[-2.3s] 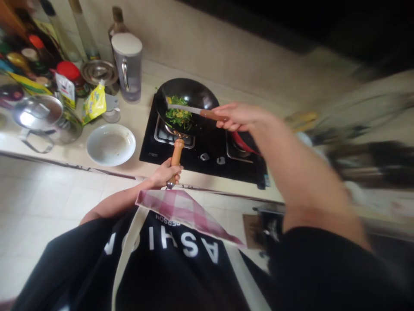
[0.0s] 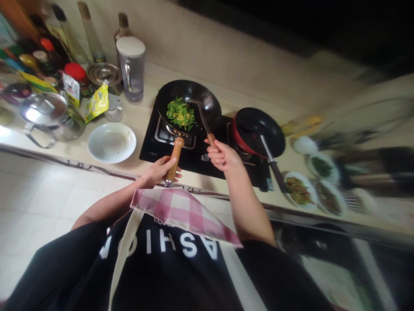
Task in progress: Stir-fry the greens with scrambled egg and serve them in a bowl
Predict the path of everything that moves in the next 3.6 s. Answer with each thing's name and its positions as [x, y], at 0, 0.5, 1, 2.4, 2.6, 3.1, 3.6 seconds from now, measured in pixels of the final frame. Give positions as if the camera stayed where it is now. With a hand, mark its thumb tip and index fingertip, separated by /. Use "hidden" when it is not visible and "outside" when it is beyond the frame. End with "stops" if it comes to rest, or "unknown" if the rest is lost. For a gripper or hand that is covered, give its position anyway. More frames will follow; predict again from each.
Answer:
metal spatula with wooden handle: [204, 122] [217, 121] hidden [208, 94] [205, 101] [208, 118] [198, 121]
white serving bowl: [111, 143] [111, 143] [111, 143] [113, 142] [112, 142] [114, 143] [125, 121]
stir-fried greens with egg: [180, 113] [180, 113] hidden [176, 111] [175, 111] [175, 109] [176, 104]
left hand: [178, 156]/[175, 160] [185, 163]/[179, 162] [184, 163]/[176, 162] [112, 162]/[109, 159] [113, 161]/[109, 158] [112, 163]/[107, 155] [117, 146]/[112, 134]
right hand: [210, 139]/[206, 141] [248, 131]/[243, 124] unknown

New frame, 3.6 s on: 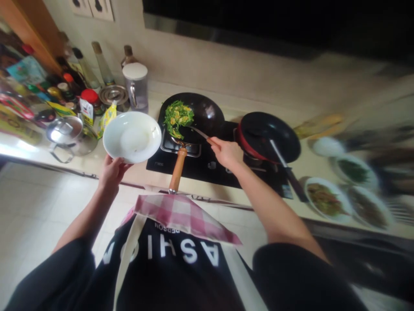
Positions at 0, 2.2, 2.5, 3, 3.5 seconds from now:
metal spatula with wooden handle: [199, 132] [217, 108] [214, 109] [200, 116] hidden
white serving bowl: [132, 137] hidden [119, 156] stops
right hand: [212, 145]/[210, 139] [236, 110]/[229, 108] [236, 104]/[232, 101] [222, 105]/[216, 105] unknown

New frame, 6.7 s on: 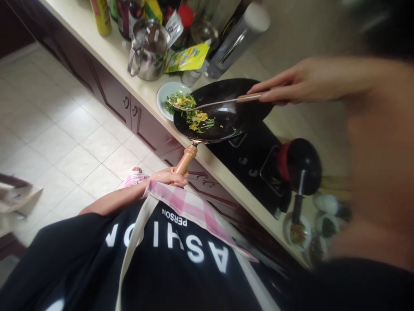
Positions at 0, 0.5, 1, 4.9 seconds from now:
black wok with wooden handle: [223, 110] [226, 107] [224, 102] [234, 108]
metal spatula with wooden handle: [219, 103] [224, 101] [230, 100] [237, 100]
stir-fried greens with egg: [192, 113] [188, 109] [183, 105] [175, 100]

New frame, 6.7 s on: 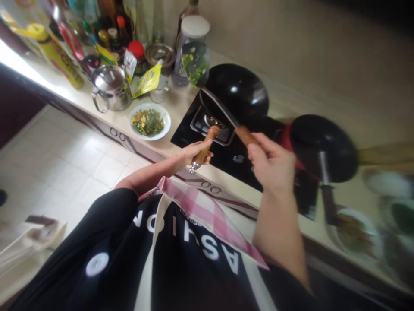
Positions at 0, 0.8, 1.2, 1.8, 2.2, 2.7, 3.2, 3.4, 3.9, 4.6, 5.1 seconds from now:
metal spatula with wooden handle: [222, 107] [158, 133] [162, 136] [167, 138] [169, 137] [169, 136] [167, 136] [167, 138] [161, 142] [178, 144] [182, 139]
white serving bowl: [149, 122] [149, 122] [149, 122] [149, 122] [149, 122] [149, 122] [149, 122] [149, 122] [149, 122] [161, 124] [163, 123]
stir-fried greens with egg: [148, 122] [148, 122] [148, 122] [148, 122] [148, 122] [148, 122] [148, 122] [148, 122] [147, 124] [166, 127] [167, 127]
left hand: [212, 141]/[209, 146] [167, 158]/[166, 167] [157, 157]/[165, 165] [164, 144]/[175, 154] [167, 141]/[175, 148] [164, 141]/[174, 146] [168, 148]/[172, 148] [157, 151]/[154, 152] [137, 140]/[134, 141] [151, 133]/[149, 132] [150, 131]/[151, 124]
right hand: [247, 144]/[249, 134] [165, 167]/[171, 162] unknown

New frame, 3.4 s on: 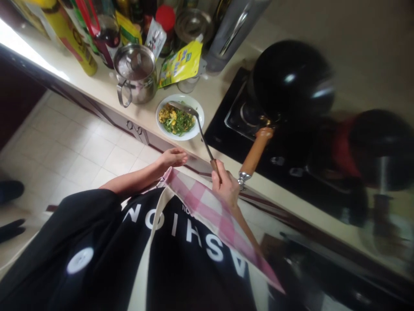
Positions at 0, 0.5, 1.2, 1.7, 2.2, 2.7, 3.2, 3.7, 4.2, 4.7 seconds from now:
metal spatula with wooden handle: [203, 138] [197, 144] [221, 148] [229, 143] [214, 139] [244, 149] [245, 145] [225, 139] [229, 138] [245, 157]
white serving bowl: [180, 117] [180, 117] [193, 120] [194, 119] [191, 118] [187, 118] [186, 116] [192, 119] [194, 119] [186, 112]
stir-fried greens with egg: [177, 119] [176, 120] [191, 121] [191, 120] [188, 120] [186, 120] [183, 118] [190, 122] [191, 122] [184, 114]
left hand: [190, 153]/[185, 154] [165, 140]/[162, 141] [179, 131]/[176, 129] [178, 127]/[177, 119] unknown
right hand: [213, 172]/[214, 161] [211, 169]/[209, 160] [235, 183]/[236, 170] [241, 179]/[243, 166] [239, 170]/[232, 157] [268, 190]/[269, 176] [267, 183]/[268, 170] [245, 170]/[245, 158] [252, 172]/[249, 159] [281, 197]/[279, 182]

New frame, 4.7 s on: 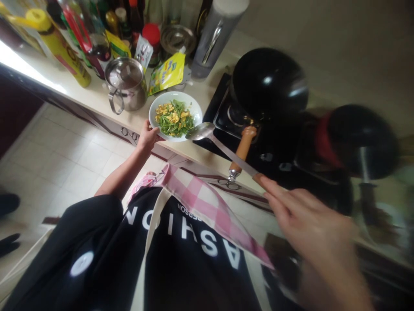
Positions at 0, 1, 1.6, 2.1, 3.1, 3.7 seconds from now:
metal spatula with wooden handle: [230, 154] [329, 116] [352, 101] [357, 97] [289, 76] [292, 103]
left hand: [161, 130]/[156, 121] [160, 130]/[155, 123] [160, 129]/[157, 130] [260, 158]/[246, 156] [251, 159]/[236, 157] [246, 161]/[235, 161]
right hand: [264, 189]/[261, 174] [322, 162]/[329, 154] [346, 138]/[364, 120] outside [310, 125]/[307, 108] [298, 125]/[291, 123]

